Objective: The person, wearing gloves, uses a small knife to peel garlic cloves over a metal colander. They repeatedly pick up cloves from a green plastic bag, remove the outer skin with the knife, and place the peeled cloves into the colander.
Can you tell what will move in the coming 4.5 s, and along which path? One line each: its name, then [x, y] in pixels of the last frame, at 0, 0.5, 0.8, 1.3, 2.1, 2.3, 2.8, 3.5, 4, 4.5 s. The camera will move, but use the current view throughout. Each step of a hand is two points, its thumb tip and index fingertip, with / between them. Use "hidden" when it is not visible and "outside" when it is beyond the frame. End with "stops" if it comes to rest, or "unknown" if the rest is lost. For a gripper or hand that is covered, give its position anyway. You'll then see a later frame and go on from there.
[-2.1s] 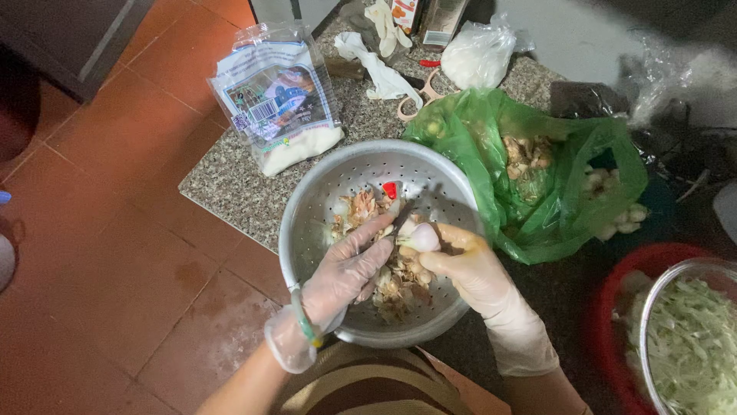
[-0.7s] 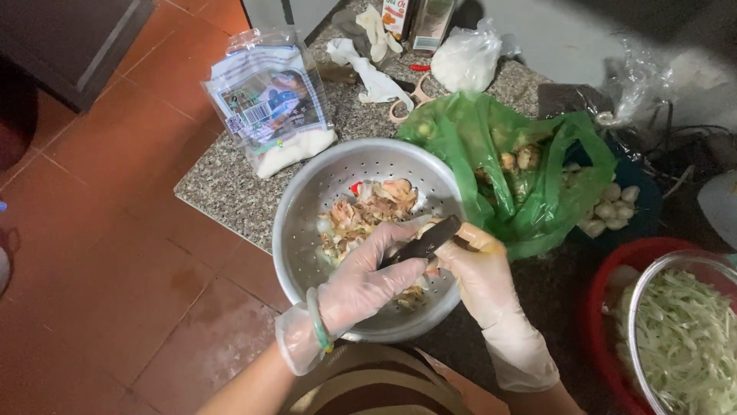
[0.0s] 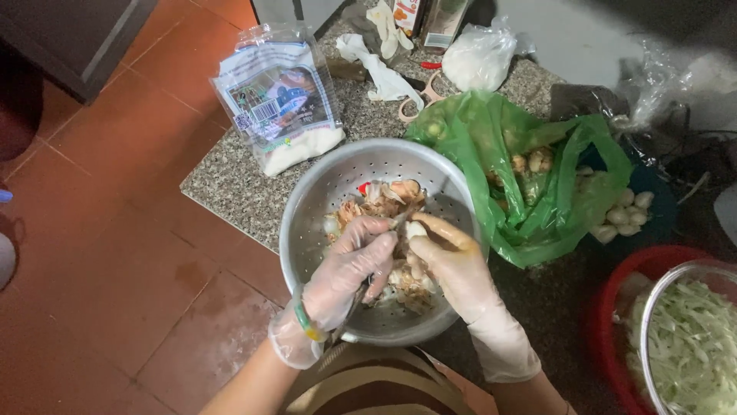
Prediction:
small dark-bladed knife: [394, 225] [388, 237] [399, 233] [408, 241] [385, 249] [395, 242] [395, 244] [389, 234] [348, 241] [419, 277]
garlic clove: [416, 232] [421, 232] [419, 235] [421, 251] [421, 239] [417, 241] [418, 241] [420, 240] [438, 248] [434, 257]
left hand: [388, 233]/[391, 231] [391, 246]/[393, 225] [397, 248]/[397, 218] [399, 253]/[398, 251] [396, 245]/[409, 232] [391, 244]/[403, 226] [386, 249]/[401, 231] [381, 239]/[391, 215] [358, 240]/[356, 225] [408, 293]/[426, 253]
right hand: [408, 240]/[410, 214] [429, 223]/[406, 216] [419, 233]/[415, 228] [394, 265]/[405, 259] [420, 247]/[424, 235] [418, 247]/[420, 228] [411, 251]/[412, 227] [428, 248]/[414, 225] [433, 264]/[424, 234] [435, 285]/[410, 239]

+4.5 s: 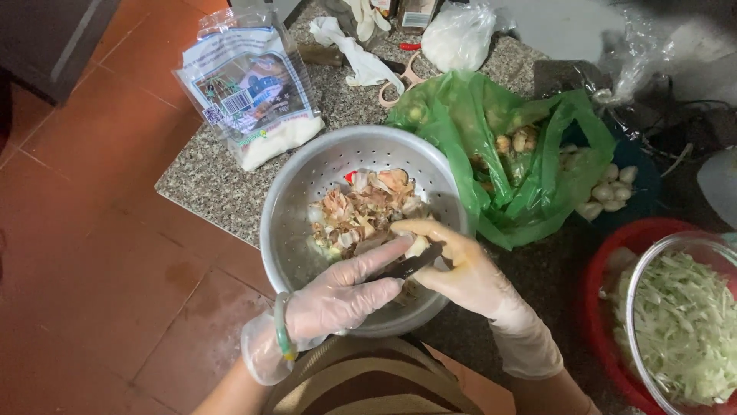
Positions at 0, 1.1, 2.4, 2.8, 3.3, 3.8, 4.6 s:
small dark-bladed knife: [403, 267] [339, 257] [382, 238] [369, 219] [373, 231] [384, 233] [388, 229]
garlic clove: hidden hidden [396, 213] [388, 229] [394, 222] [407, 226] [394, 238]
left hand: [391, 285]/[409, 242] [342, 253]/[351, 226] [384, 253]/[378, 230] [365, 230]/[367, 238] [365, 228]/[380, 234] [376, 244]/[376, 225] [391, 245]/[383, 242]
right hand: [420, 274]/[393, 229] [422, 176]/[411, 174] [382, 228]/[399, 211] [373, 246]/[395, 217] [389, 225]/[387, 207] [404, 223]/[400, 214] [391, 249]/[390, 239]

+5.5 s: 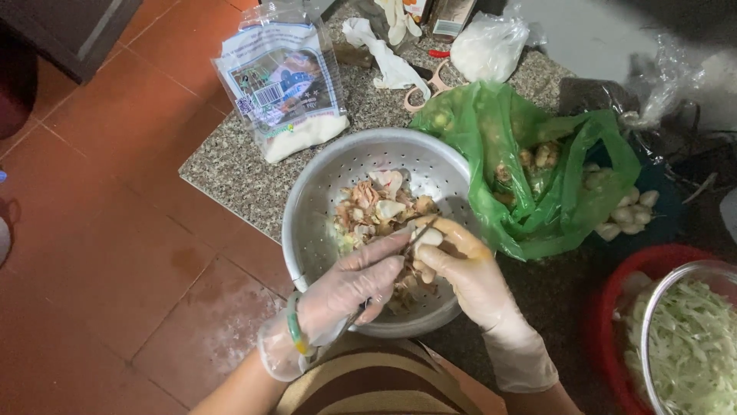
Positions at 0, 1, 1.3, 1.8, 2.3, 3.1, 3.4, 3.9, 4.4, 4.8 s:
small dark-bladed knife: [409, 246] [402, 244] [392, 247] [412, 246] [374, 217] [414, 266] [411, 253] [396, 252] [383, 241] [395, 244]
garlic clove: [427, 237] [428, 244] [430, 239] [428, 238] [431, 244] [438, 258] [433, 239] [424, 245] [448, 246] hidden
left hand: [395, 262]/[411, 235] [396, 260]/[412, 227] [395, 262]/[414, 219] [405, 259]/[412, 219] [377, 233]/[389, 205] [403, 283]/[432, 253] [397, 273]/[423, 239] [375, 274]/[415, 244] [371, 261]/[409, 216] [384, 258]/[390, 251]
right hand: [420, 252]/[419, 225] [418, 257]/[428, 232] [423, 252]/[429, 228] [413, 247]/[429, 224] [427, 258]/[430, 229] [429, 279]/[418, 198] [416, 259]/[415, 207] [432, 250]/[421, 248] [458, 250]/[451, 236] [685, 176]/[667, 170]

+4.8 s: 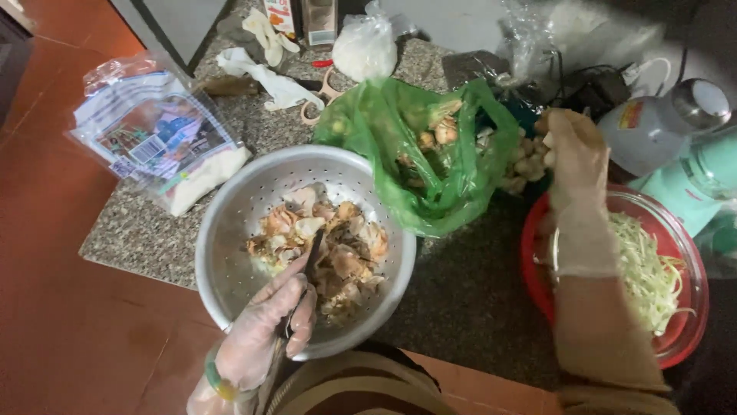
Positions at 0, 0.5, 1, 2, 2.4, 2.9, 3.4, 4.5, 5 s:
small dark-bladed knife: [310, 265] [294, 275] [295, 287] [305, 266] [304, 257] [308, 296] [309, 269] [280, 256] [248, 262]
garlic clove: hidden hidden [430, 137] [328, 227] [320, 228] [329, 262] [317, 244] [328, 247] [339, 249]
left hand: [296, 285]/[311, 272] [284, 293]/[302, 268] [287, 296]/[309, 260] [297, 293]/[310, 249] [301, 281]/[305, 250] [297, 327]/[314, 271] [305, 289]/[309, 264] [269, 282]/[296, 258] [253, 257]/[272, 234]
right hand: [549, 125]/[536, 123] [430, 146]/[423, 144] [418, 143]/[423, 147] [327, 259]/[320, 227] [319, 264]/[315, 232] [346, 275]/[352, 284] [319, 278]/[318, 234] [326, 266]/[321, 225] [336, 260]/[331, 229]

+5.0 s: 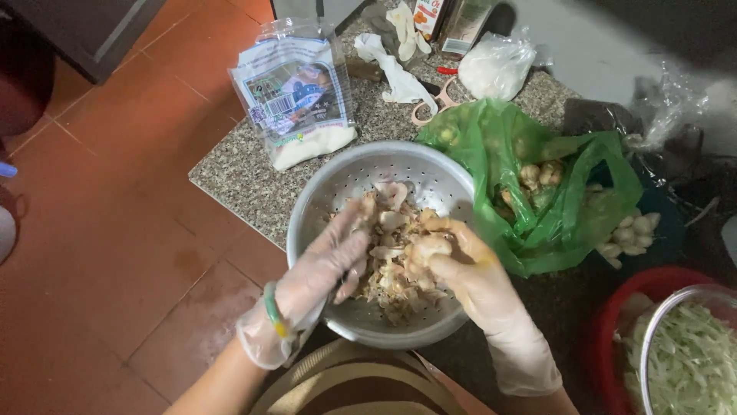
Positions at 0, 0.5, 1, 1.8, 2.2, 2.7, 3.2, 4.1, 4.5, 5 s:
small dark-bladed knife: [350, 232] [418, 261] [409, 260] [396, 240] [399, 261] [410, 269] [403, 268] [389, 255] [422, 281] [409, 252]
garlic clove: [431, 249] [436, 244] [435, 258] [423, 269] [447, 254] [426, 250] [420, 254] [432, 268] [439, 259] [435, 268]
left hand: [366, 230]/[372, 213] [419, 273]/[425, 234] [403, 250]/[405, 225] [390, 257]/[405, 225] [392, 277]/[413, 255] [418, 284]/[415, 240] [409, 279]/[417, 251] [394, 260]/[400, 247] [417, 298]/[422, 257] [403, 269]/[412, 247]
right hand: [428, 259]/[426, 228] [426, 260]/[427, 239] [428, 268]/[433, 241] [422, 280]/[421, 256] [440, 259]/[432, 232] [419, 252]/[419, 240] [421, 254]/[414, 272] [433, 280]/[430, 242] [434, 272]/[432, 240] [440, 275]/[431, 243]

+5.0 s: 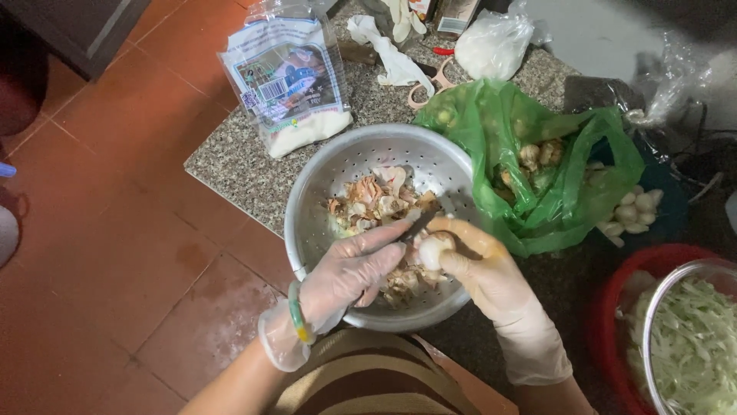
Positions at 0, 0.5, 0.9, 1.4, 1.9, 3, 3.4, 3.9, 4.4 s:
small dark-bladed knife: [407, 234] [366, 209] [423, 255] [413, 242] [395, 228] [403, 245] [366, 216] [405, 246] [398, 247]
garlic clove: [434, 250] [439, 241] [439, 238] [438, 237] [428, 236] [420, 247] [428, 246] [425, 249] [424, 230]
left hand: [401, 251]/[410, 230] [375, 221]/[373, 200] [415, 268]/[412, 236] [413, 254]/[420, 234] [390, 242]/[396, 215] [404, 252]/[412, 226] [368, 229]/[360, 209] [402, 259]/[415, 235] [410, 254]/[406, 214]
right hand: [439, 257]/[430, 226] [428, 258]/[430, 220] [422, 262]/[423, 209] [417, 249]/[426, 204] [416, 250]/[419, 212] [430, 230]/[422, 245] [442, 233]/[416, 231] [434, 243]/[422, 252] [442, 231]/[417, 230]

